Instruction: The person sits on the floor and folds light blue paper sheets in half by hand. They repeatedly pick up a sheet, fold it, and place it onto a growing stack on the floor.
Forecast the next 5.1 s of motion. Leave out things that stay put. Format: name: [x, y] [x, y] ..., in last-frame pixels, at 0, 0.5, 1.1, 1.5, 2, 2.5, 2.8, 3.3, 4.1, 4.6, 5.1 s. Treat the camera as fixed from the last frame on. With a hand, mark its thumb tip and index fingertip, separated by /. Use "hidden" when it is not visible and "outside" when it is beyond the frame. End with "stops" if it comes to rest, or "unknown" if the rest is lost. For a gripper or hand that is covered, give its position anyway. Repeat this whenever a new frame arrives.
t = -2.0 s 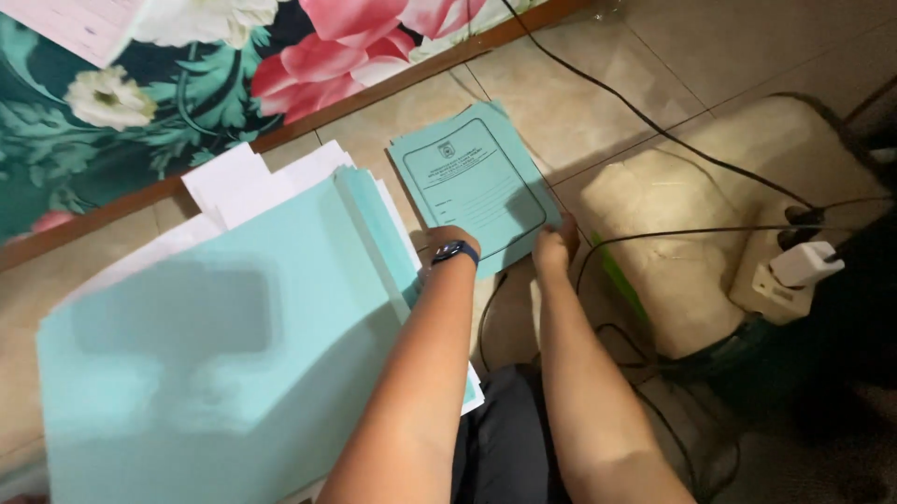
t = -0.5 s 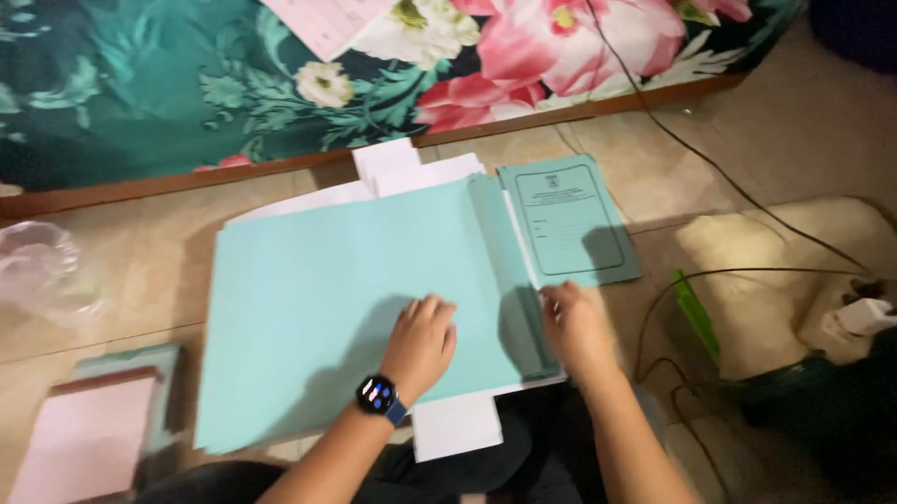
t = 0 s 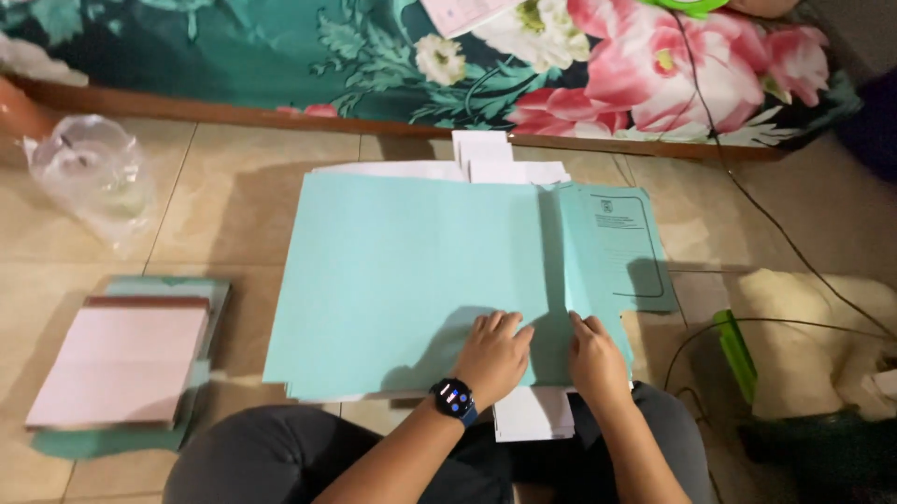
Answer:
light blue printed paper folder: [428, 284] [402, 278] [409, 281] [404, 276] [404, 279] [487, 288] [479, 273] [435, 292] stops
left hand: [524, 347]/[528, 334] [527, 351]/[525, 323] [519, 356]/[519, 323] [505, 346]/[520, 319] [510, 347]/[520, 318] [502, 298]/[516, 300] [428, 285]/[426, 272] [409, 289]/[386, 247] [456, 315]/[433, 271] [448, 307]/[438, 274] [446, 306]/[440, 272]
right hand: [581, 344]/[572, 317] [543, 364]/[529, 354] [516, 221]/[526, 197] [529, 376]/[531, 337] [533, 349]/[552, 329] [609, 329]/[596, 295] [447, 397]/[459, 343] [486, 376]/[492, 334] [467, 259]/[472, 227] [454, 227]/[461, 197] [499, 378]/[511, 342]

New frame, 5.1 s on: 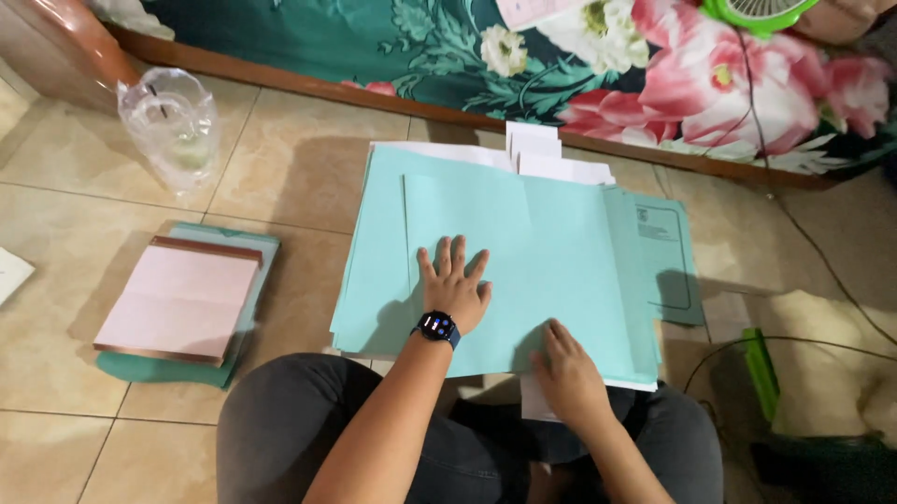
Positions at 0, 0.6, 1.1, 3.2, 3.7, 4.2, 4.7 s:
light blue printed paper folder: [479, 273] [479, 269] [517, 228] [637, 248] [673, 236] [664, 258] [664, 258]
light blue printed paper folder: [575, 269] [575, 269] [575, 269] [575, 269] [575, 269] [575, 269] [494, 268]
left hand: [489, 283]/[485, 251] [488, 283]/[480, 251] [487, 259]/[494, 228] [633, 263]/[601, 266] [712, 259]/[706, 235] [572, 351]/[564, 312] [560, 344]/[554, 315]
right hand: [533, 356]/[546, 325] [537, 322]/[534, 317] [514, 390]/[508, 328] [648, 327]/[652, 314] [693, 281]/[704, 275] [634, 340]/[663, 319] [636, 341]/[641, 329]

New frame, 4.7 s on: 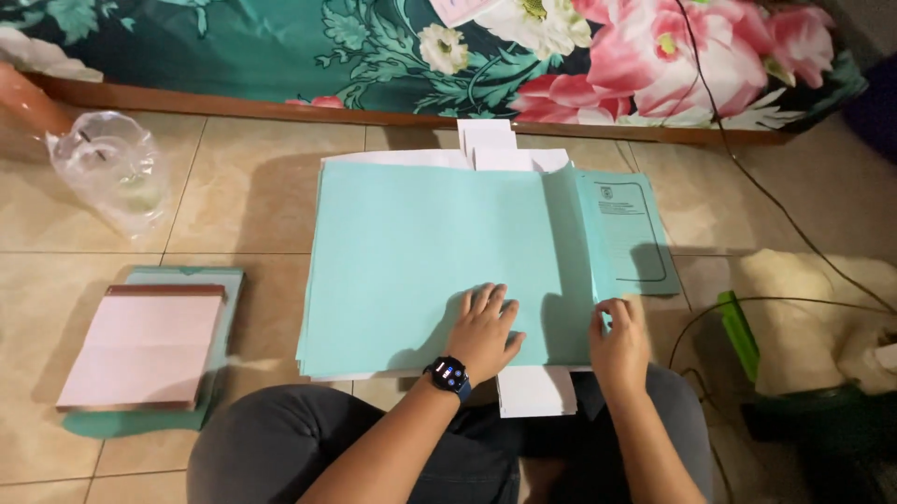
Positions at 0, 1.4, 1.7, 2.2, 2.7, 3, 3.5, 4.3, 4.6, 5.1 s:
light blue printed paper folder: [451, 269] [404, 272] [403, 272] [407, 269] [404, 263] [428, 267] [461, 254] [452, 269] [450, 272] [439, 273]
left hand: [523, 335]/[516, 307] [531, 336]/[524, 298] [528, 335]/[522, 296] [508, 322]/[517, 290] [508, 326]/[515, 292] [507, 301]/[519, 277] [422, 268]/[419, 256] [450, 290]/[431, 254] [445, 285]/[429, 253] [452, 245]/[456, 219]
right hand: [599, 321]/[602, 310] [550, 340]/[532, 311] [516, 238]/[516, 210] [527, 328]/[526, 291] [529, 335]/[539, 330] [571, 325]/[581, 299] [469, 380]/[470, 333] [472, 236]/[479, 203] [472, 221]/[480, 193] [485, 323]/[493, 290]

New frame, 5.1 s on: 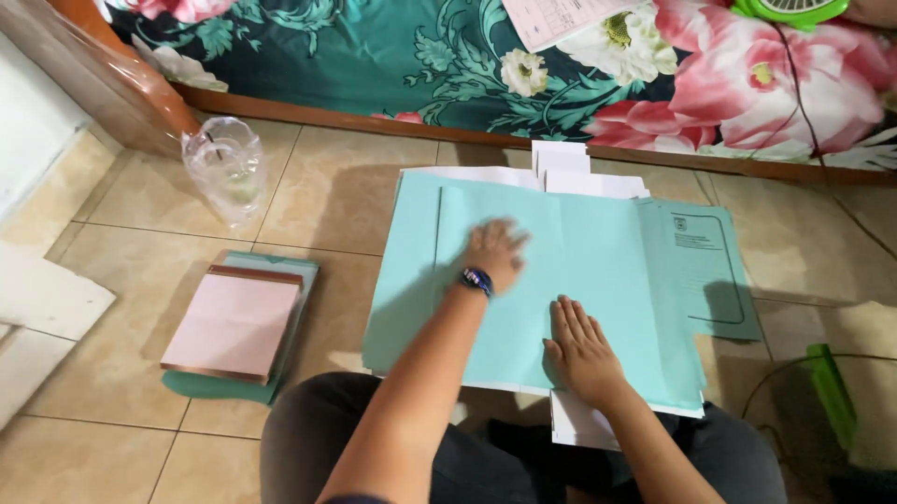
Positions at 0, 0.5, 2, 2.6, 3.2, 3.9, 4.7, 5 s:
light blue printed paper folder: [502, 287] [505, 284] [768, 288] [677, 278] [706, 264] stops
light blue printed paper folder: [603, 287] [603, 287] [603, 287] [603, 287] [603, 287] [603, 287] [544, 282] [538, 282]
left hand: [519, 260]/[525, 235] [501, 332]/[476, 294] [768, 305]/[730, 270] [685, 296]/[665, 264] [687, 295]/[667, 262] [584, 347]/[584, 323] [581, 346]/[578, 320] [574, 344]/[573, 322]
right hand: [547, 340]/[557, 308] [548, 337]/[561, 307] [817, 312]/[834, 307] [710, 326]/[706, 331] [729, 313]/[724, 317] [658, 334]/[688, 314] [670, 330]/[679, 315] [673, 328]/[688, 328]

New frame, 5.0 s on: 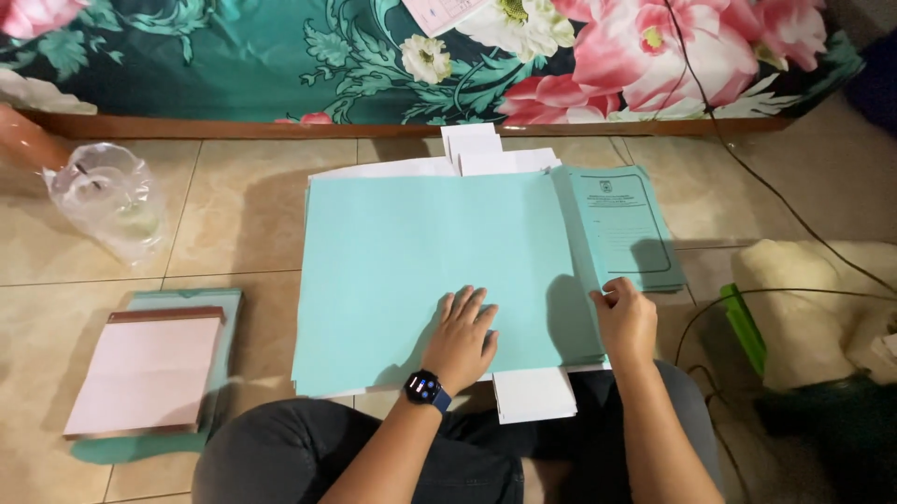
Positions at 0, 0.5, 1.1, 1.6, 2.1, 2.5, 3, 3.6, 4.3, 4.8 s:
light blue printed paper folder: [448, 280] [445, 279] [418, 282] [400, 282] [405, 282] [402, 286] [401, 277] [510, 263] [426, 283] [435, 278]
left hand: [497, 333]/[495, 310] [496, 331]/[499, 316] [506, 355]/[498, 327] [532, 307]/[532, 275] [526, 308]/[518, 268] [522, 301]/[521, 267] [533, 302]/[525, 265] [540, 264]/[541, 255] [387, 304]/[362, 260] [415, 302]/[399, 271]
right hand: [593, 297]/[606, 295] [592, 298]/[594, 283] [561, 312]/[549, 284] [559, 316]/[542, 308] [508, 212]/[503, 185] [531, 306]/[526, 271] [534, 321]/[545, 316] [606, 298]/[596, 279] [489, 350]/[490, 313] [449, 220]/[454, 191]

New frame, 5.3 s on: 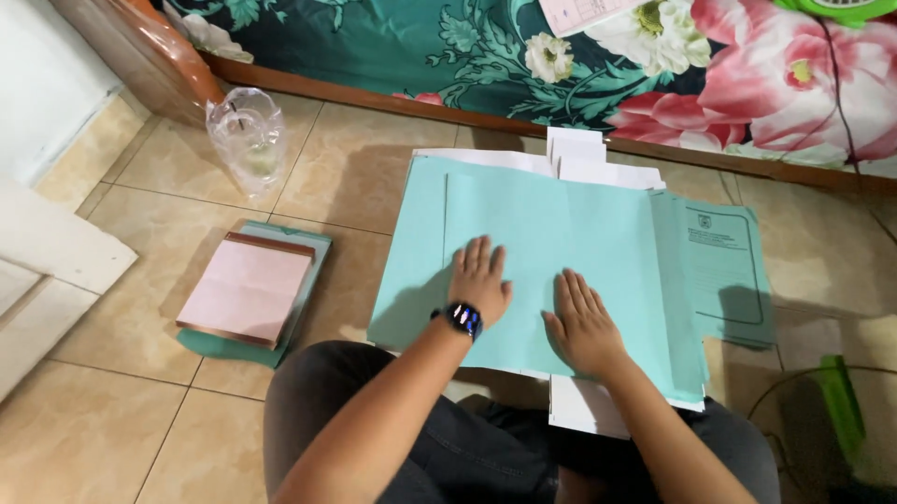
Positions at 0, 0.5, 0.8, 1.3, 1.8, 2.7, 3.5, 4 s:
light blue printed paper folder: [512, 273] [513, 274] [515, 277] [512, 274] [514, 263] [498, 242] [480, 235] [469, 227]
left hand: [506, 280]/[496, 246] [522, 302]/[512, 266] [524, 319]/[521, 286] [522, 319]/[522, 286] [551, 354]/[562, 298] [524, 312]/[494, 267] [521, 317]/[490, 267] [509, 315]/[486, 258]
right hand: [544, 311]/[559, 280] [547, 294]/[564, 259] [540, 254]/[562, 229] [570, 339]/[587, 325] [572, 324]/[568, 298] [556, 264]/[578, 272] [523, 257]/[552, 268] [504, 258]/[512, 249]

